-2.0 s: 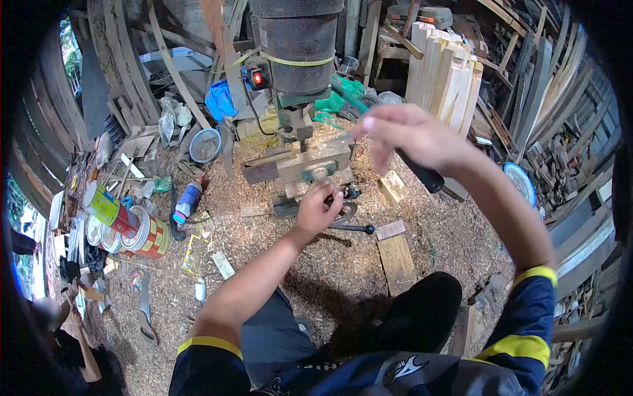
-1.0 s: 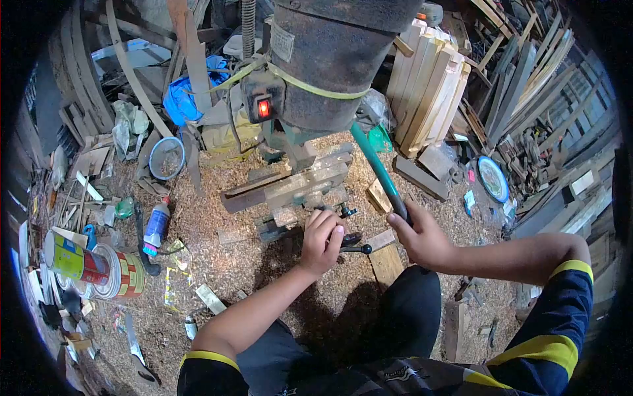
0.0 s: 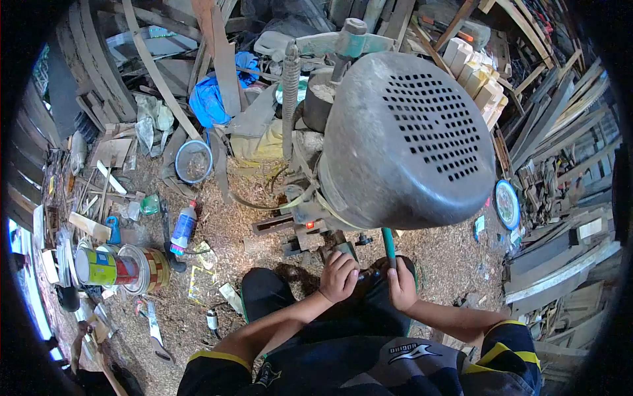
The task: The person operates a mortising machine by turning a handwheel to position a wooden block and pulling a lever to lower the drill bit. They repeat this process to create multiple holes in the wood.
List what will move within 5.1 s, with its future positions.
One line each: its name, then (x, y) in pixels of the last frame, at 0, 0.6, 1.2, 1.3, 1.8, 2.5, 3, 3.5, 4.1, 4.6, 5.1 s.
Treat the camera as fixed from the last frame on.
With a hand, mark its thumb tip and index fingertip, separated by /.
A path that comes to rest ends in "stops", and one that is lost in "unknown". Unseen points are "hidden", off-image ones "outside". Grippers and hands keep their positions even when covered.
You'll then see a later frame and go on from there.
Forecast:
green feed lever with black grip: (390, 247) (374, 251) (368, 251) (364, 250) (363, 238) (429, 271) (530, 122) (538, 102) (545, 76) stops
right hand: (389, 270)/(389, 268) (381, 255)/(374, 243) (365, 249)/(363, 239) (363, 245)/(361, 235) (371, 241)/(370, 222) (450, 295)/(441, 249) (554, 197)/(520, 153) (360, 269)/(365, 268) (360, 278)/(363, 274) (358, 278)/(361, 275) (356, 276)/(364, 273)

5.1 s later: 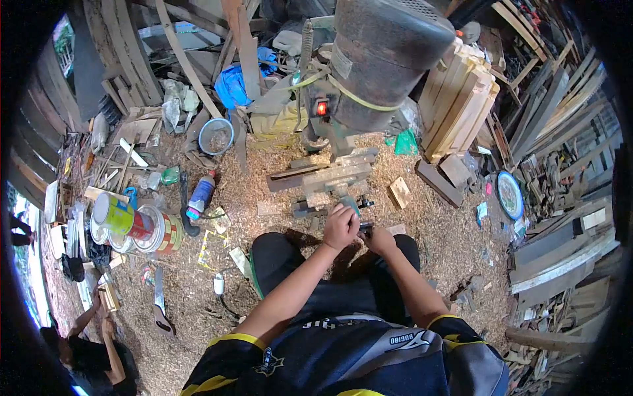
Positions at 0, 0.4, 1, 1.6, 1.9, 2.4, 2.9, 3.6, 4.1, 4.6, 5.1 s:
green feed lever with black grip: (459, 15) (459, 15) (466, 79) (424, 167) (401, 191) (392, 194) (375, 195) (369, 188) (367, 181) (370, 175) (456, 125)
right hand: (360, 235)/(368, 235) (449, 109)/(438, 110) (532, 16)/(499, 3) (425, 199)/(431, 213) (415, 199)/(398, 219) (403, 206)/(386, 210) (378, 204)/(374, 200) (391, 196)/(387, 197) (385, 185)/(378, 185) (391, 187)/(376, 193) (504, 109)/(469, 130)

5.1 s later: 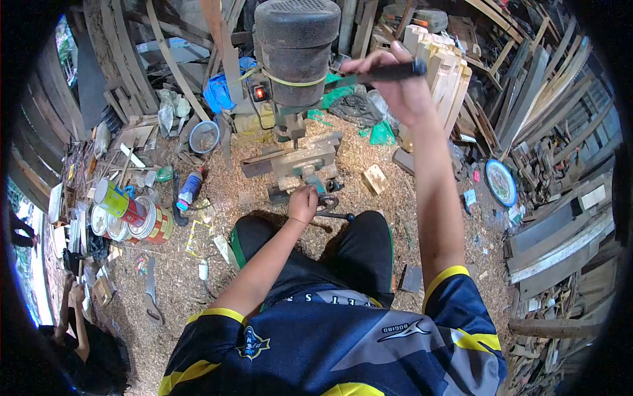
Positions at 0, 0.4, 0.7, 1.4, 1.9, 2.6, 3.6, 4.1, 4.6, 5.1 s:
green feed lever with black grip: (368, 76) (366, 52) (366, 52) (366, 52) (366, 52) (366, 52) (362, 46) (354, 113) (361, 124) (365, 125)
right hand: (396, 44)/(363, 69) (367, 105)/(353, 103) (335, 211)/(342, 211) (329, 218)/(338, 215) (332, 214)/(340, 219) (365, 155)/(363, 158) outside (410, 101)/(367, 134) (354, 140)/(371, 148) (359, 144)/(377, 154)

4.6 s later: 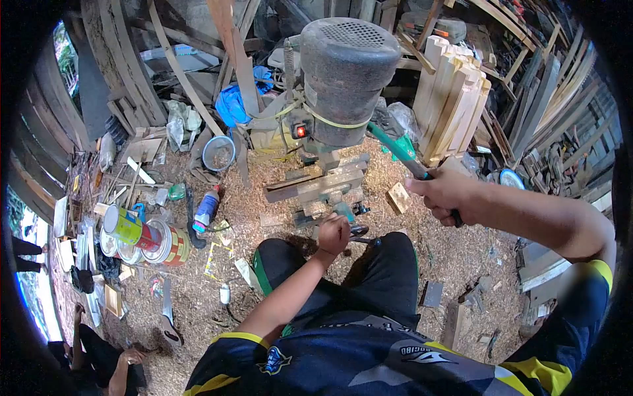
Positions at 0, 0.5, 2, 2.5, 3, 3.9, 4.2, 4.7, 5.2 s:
green feed lever with black grip: (410, 163) (412, 163) (362, 188) (359, 180) (387, 186) (408, 54) stops
right hand: (407, 184)/(425, 194) (410, 188)/(429, 200) (375, 206)/(370, 209) (374, 207)/(371, 211) (405, 221)/(409, 207) (376, 179)/(374, 179) (365, 230)/(368, 229) (356, 243)/(365, 241) (358, 246)/(366, 242)

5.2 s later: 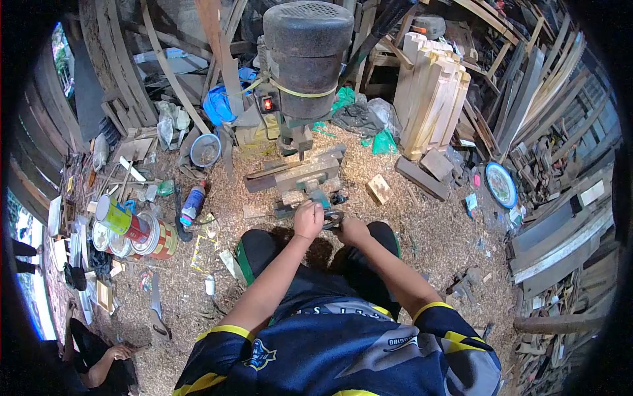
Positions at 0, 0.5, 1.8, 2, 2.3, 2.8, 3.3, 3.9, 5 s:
green feed lever with black grip: (369, 44) (369, 44) (368, 149) (355, 165) (350, 176) (343, 184) (342, 168) (375, 61) (357, 45)
right hand: (335, 233)/(344, 230) (354, 201)/(359, 198) (366, 169)/(375, 178) (356, 185)/(359, 199) (364, 191)/(355, 202) (350, 194)/(348, 196) (354, 193)/(346, 197) (425, 40)/(406, 26) (339, 228)/(345, 222)

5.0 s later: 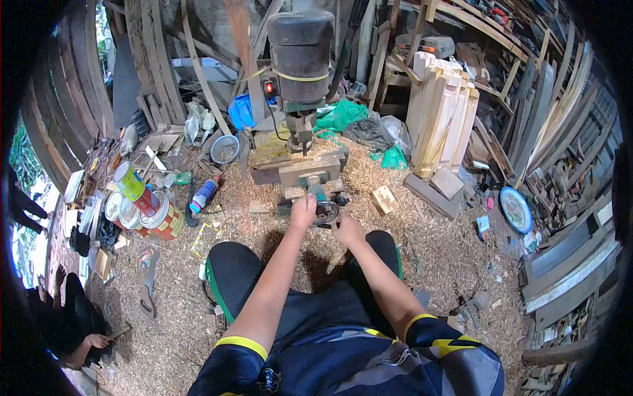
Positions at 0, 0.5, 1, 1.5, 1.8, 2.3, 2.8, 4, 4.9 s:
green feed lever with black grip: (347, 48) (347, 48) (347, 48) (346, 52) (364, 103) (362, 131) (348, 152) (343, 181) (336, 165)
black metal handwheel: (323, 213) (323, 213) (322, 211) (321, 211) (322, 211) (321, 211) (318, 211) (320, 200) (321, 209)
right hand: (335, 224)/(342, 221) (329, 227)/(339, 219) (376, 70)/(379, 66) outside (427, 87)/(380, 93) (355, 137)/(360, 118) (343, 162)/(349, 178) (331, 195)/(348, 180) (332, 192)/(347, 183)

